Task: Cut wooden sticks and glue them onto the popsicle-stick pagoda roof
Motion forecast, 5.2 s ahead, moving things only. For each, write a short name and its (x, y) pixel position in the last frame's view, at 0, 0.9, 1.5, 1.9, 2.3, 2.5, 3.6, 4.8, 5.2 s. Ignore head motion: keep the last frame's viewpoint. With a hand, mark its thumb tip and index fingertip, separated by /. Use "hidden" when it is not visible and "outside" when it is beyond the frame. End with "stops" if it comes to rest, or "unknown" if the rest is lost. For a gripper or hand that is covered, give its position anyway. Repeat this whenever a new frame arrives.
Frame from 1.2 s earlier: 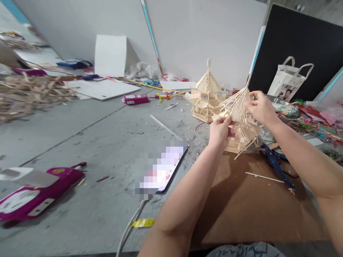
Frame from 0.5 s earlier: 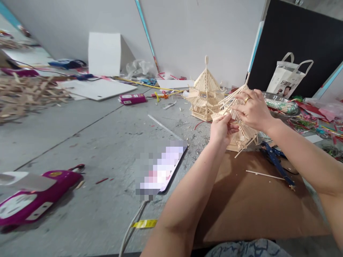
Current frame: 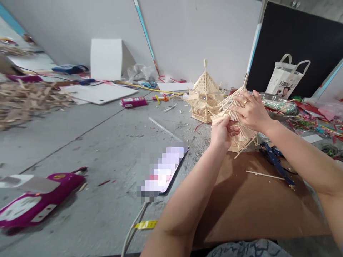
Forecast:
blue ratchet cutter: (274, 157) (274, 157) (275, 156) (276, 144) (278, 153) (273, 156) (262, 159) (257, 162) (257, 162)
thin wooden stick: (233, 107) (259, 154) (253, 162) (251, 160) (249, 157) (248, 156) (251, 159) (250, 162) (251, 163)
left hand: (229, 117)/(231, 119) (254, 160)/(254, 166) (251, 165)/(250, 168) (251, 163)/(249, 169) (250, 159)/(251, 163) (252, 160)/(248, 168) (249, 163)/(250, 166) (254, 166)/(253, 170) (256, 166)/(253, 172)
right hand: (238, 113)/(228, 109) (265, 155)/(262, 152) (270, 161)/(277, 157) (278, 154)/(280, 148) (273, 170)/(272, 166) (268, 174)/(265, 167) (266, 169)/(260, 154) (264, 173)/(257, 157) (264, 173)/(257, 158)

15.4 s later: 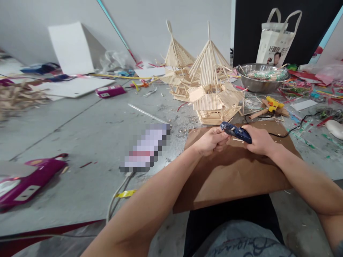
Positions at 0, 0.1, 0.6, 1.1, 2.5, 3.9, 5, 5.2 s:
blue ratchet cutter: (237, 133) (237, 133) (237, 131) (237, 129) (239, 127) (250, 131) stops
thin wooden stick: hidden hidden hidden hidden (234, 131) (201, 101) (195, 69) (196, 71)
thin wooden stick: (240, 141) (240, 141) (240, 141) (240, 141) (244, 197) (237, 148) stops
left hand: (230, 134)/(226, 140) (230, 134)/(227, 140) (232, 128)/(229, 135) (233, 130)/(230, 134) (234, 133)/(231, 140) (204, 103)/(206, 102) (191, 74)/(194, 86) (191, 73)/(192, 84)
right hand: (246, 142)/(240, 132) (246, 142)/(241, 133) (245, 141)/(244, 132) (245, 140)/(240, 126) (246, 137)/(245, 129) (247, 150)/(248, 154) (195, 59)/(198, 64) (195, 68)/(201, 68)

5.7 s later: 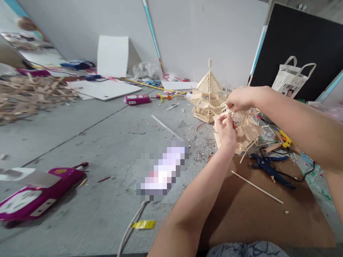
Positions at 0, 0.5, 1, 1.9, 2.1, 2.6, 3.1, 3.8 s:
thin wooden stick: (229, 112) (230, 112) (234, 108) (240, 106) stops
left hand: (228, 112)/(227, 117) (232, 117)/(232, 125) (234, 117)/(233, 124) (232, 117)/(231, 120) stops
right hand: (230, 113)/(234, 110) (228, 112)/(234, 109) (235, 100)/(235, 98) (249, 100)/(247, 99) (253, 100)/(250, 99) (256, 104)/(253, 103) (258, 105)/(255, 104) (261, 106)/(258, 105)

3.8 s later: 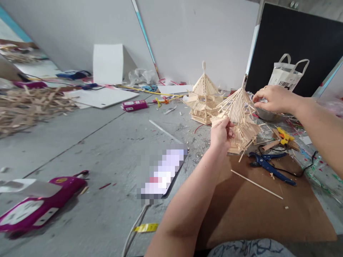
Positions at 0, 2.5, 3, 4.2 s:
yellow hot glue gun: (284, 136) (309, 115) (263, 103) (242, 101)
thin wooden stick: (235, 106) (226, 114) stops
left hand: (228, 117)/(228, 122) (225, 117)/(226, 123) (223, 116)/(226, 122) (221, 116)/(226, 122)
right hand: (256, 105)/(253, 104) (304, 120)/(302, 119) (258, 113)/(260, 115) (238, 114)/(247, 112)

